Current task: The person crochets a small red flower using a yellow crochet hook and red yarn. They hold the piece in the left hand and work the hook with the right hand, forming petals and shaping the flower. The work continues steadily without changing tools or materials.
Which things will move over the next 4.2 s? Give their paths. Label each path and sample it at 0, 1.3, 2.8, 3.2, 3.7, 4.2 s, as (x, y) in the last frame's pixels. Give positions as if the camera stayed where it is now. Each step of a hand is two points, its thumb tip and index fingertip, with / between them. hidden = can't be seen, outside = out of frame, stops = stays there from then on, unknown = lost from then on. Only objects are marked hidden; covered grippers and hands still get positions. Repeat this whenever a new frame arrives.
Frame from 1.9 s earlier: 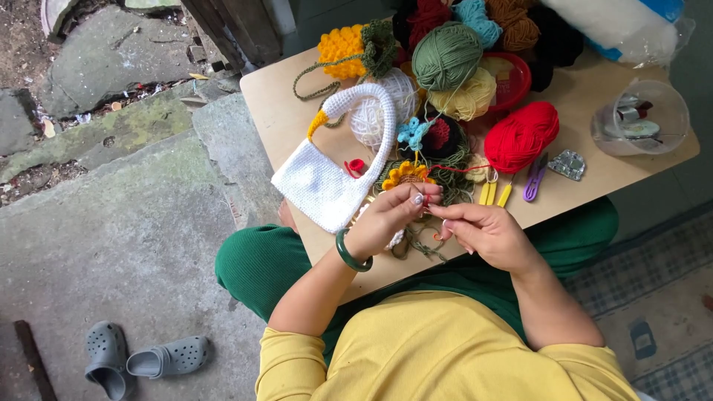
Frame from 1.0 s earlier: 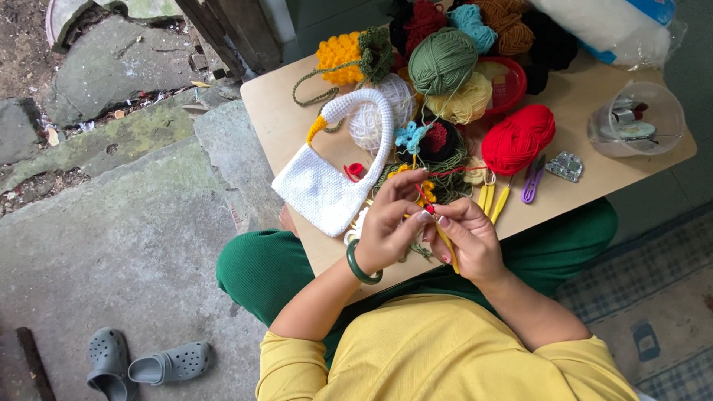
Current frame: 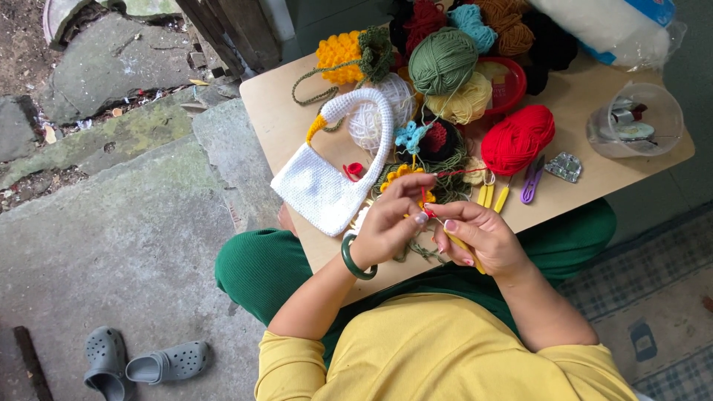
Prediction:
yellow-handled crochet hook: (459, 243) (444, 226) (463, 244) (441, 235) (444, 247) (439, 226)
left hand: (425, 219)/(424, 227) (409, 200)/(410, 215) (417, 208)/(416, 223) (428, 223)/(426, 229) (426, 216)/(428, 212) (416, 207)/(417, 221)
right hand: (448, 226)/(429, 206) (443, 226)/(432, 213) (449, 229)/(431, 212) (448, 235)/(435, 223) (441, 222)/(435, 214) (441, 229)/(429, 215)

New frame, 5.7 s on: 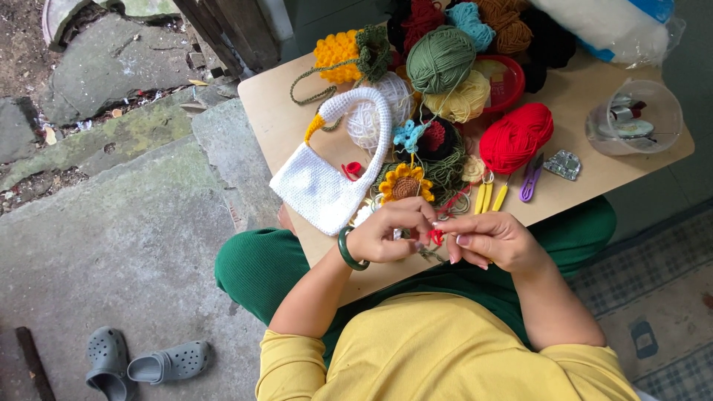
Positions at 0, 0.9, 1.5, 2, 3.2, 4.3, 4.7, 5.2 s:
yellow-handled crochet hook: hidden (458, 243) (443, 214) (444, 218) (448, 220) (438, 212) (440, 217) (445, 219)
small red crochet flower piece: (436, 236) (431, 207) (430, 202) (427, 204) (429, 211) (423, 195) (426, 197) (428, 205)
left hand: (425, 245)/(429, 243) (432, 212)/(436, 200) (428, 205)/(426, 188) (422, 204)/(422, 190) (424, 214)/(430, 205) (420, 200)/(425, 192) (416, 203)/(426, 196) (423, 206)/(433, 197)
right hand: (460, 240)/(439, 225) (448, 222)/(437, 205) (445, 217)/(443, 198) (450, 219)/(442, 206) (452, 223)/(435, 202) (441, 215)/(427, 192) (452, 218)/(427, 201) (451, 223)/(433, 205)

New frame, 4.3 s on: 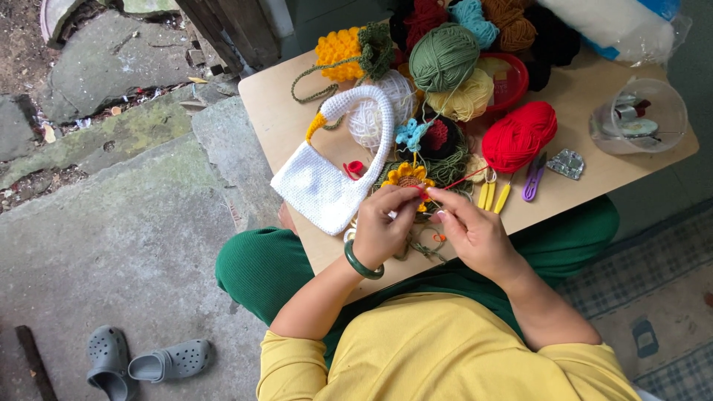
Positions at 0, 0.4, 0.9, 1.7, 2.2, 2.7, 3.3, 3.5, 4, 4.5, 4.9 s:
yellow-handled crochet hook: (438, 212) (440, 217) (445, 218) (446, 222) (441, 228) (443, 224) (444, 234) (444, 235) (447, 239) (443, 232) (440, 226)
small red crochet flower piece: (423, 194) (426, 196) (428, 204) (424, 216) (423, 216) (422, 216) (418, 227) (417, 227) (422, 228) (426, 222) (425, 212)
left hand: (420, 199)/(425, 191) (416, 202)/(426, 195) (423, 205)/(433, 196) (413, 213)/(432, 195) (418, 217)/(428, 205) (415, 211)/(425, 199) (421, 215)/(426, 207) (421, 214)/(427, 208) (415, 210)/(424, 206) (423, 224)/(430, 211) (419, 213)/(427, 197)
right hand: (441, 214)/(427, 191) (452, 218)/(427, 200) (451, 222)/(433, 205) (455, 227)/(437, 213) (450, 232)/(434, 220) (452, 228)/(437, 216) (453, 238)/(438, 229) (451, 237)/(435, 229) (457, 240)/(439, 232) (455, 235)/(441, 227) (450, 224)/(429, 215)

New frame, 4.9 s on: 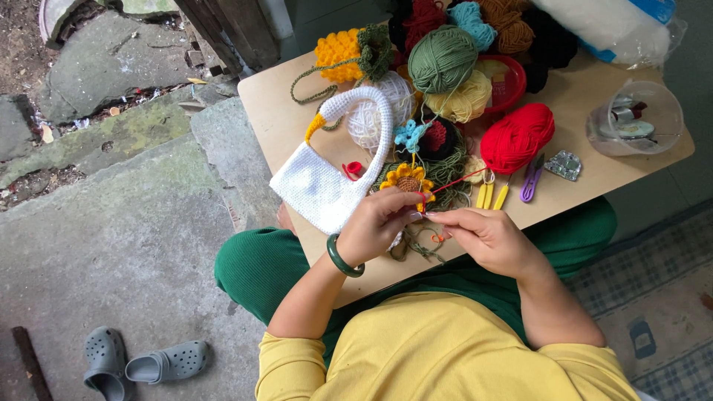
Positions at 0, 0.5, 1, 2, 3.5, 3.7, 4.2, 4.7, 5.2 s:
yellow-handled crochet hook: (438, 225) (443, 236) (437, 220) (447, 235) (446, 227) (461, 238) (445, 226) (440, 226) (438, 235)
left hand: (418, 213)/(425, 196) (425, 204)/(422, 183) (417, 206)/(421, 191) (442, 213)/(445, 183) (414, 215)/(435, 199) (418, 220)/(439, 199) (420, 221)/(436, 195) (423, 218)/(434, 202) (422, 210)/(425, 177)
right hand: (448, 224)/(427, 215) (441, 212)/(433, 202) (443, 219)/(423, 204) (446, 213)/(436, 197) (457, 232)/(444, 224) (454, 226)/(439, 212) (447, 227)/(428, 210) (450, 228)/(429, 217) (437, 215)/(431, 206)

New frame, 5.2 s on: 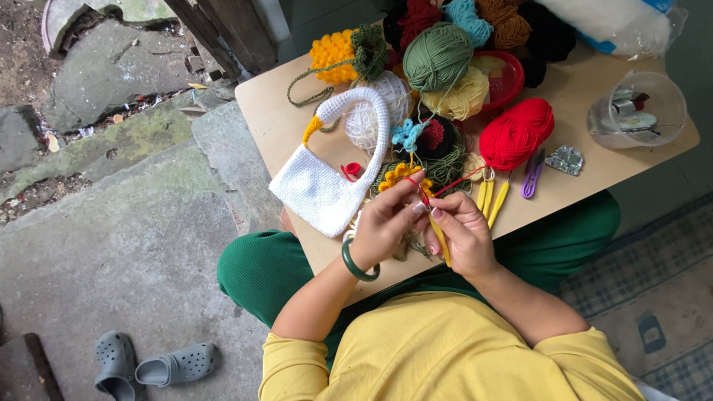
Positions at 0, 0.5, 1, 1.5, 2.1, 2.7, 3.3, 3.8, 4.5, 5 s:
yellow-handled crochet hook: (439, 234) (440, 223) (454, 238) (442, 227) (441, 224) (450, 222) (458, 235) (444, 221) stops
left hand: (421, 210)/(424, 176) (413, 208)/(426, 182) (419, 209)/(436, 179) (413, 208)/(423, 171) (406, 206)/(425, 177) (406, 207)/(426, 184) (414, 213)/(431, 186) (415, 207)/(430, 183) (423, 214)/(419, 180) (422, 214)/(422, 180)
right hand: (437, 214)/(431, 205) (446, 225)/(428, 208) (439, 221)/(424, 202) (437, 217)/(428, 196) (443, 224)/(429, 213) (445, 226)/(435, 215) stops

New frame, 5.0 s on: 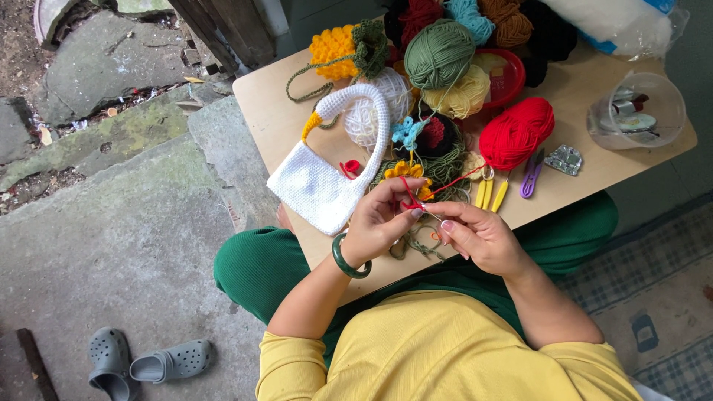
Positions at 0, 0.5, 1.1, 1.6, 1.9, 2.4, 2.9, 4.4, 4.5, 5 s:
yellow-handled crochet hook: (441, 222) (443, 217) (442, 208) (428, 214) (428, 212) (446, 241) stops
small red crochet flower piece: (413, 206) (414, 203) (410, 196) (405, 192) (408, 193) (410, 191) (411, 193) stops
left hand: (421, 213)/(421, 178) (419, 209)/(417, 179) (416, 200)/(410, 179) (407, 198)/(404, 177) (413, 198)/(407, 177) (412, 197)/(406, 182) (414, 199)/(406, 179) (413, 200)/(417, 191) (413, 200)/(417, 191) (409, 199)/(412, 189)
right hand: (447, 225)/(430, 206) (449, 221)/(432, 201) (449, 212)/(433, 187) (432, 219)/(418, 186) (431, 215)/(417, 183) (432, 219)/(419, 186) stops

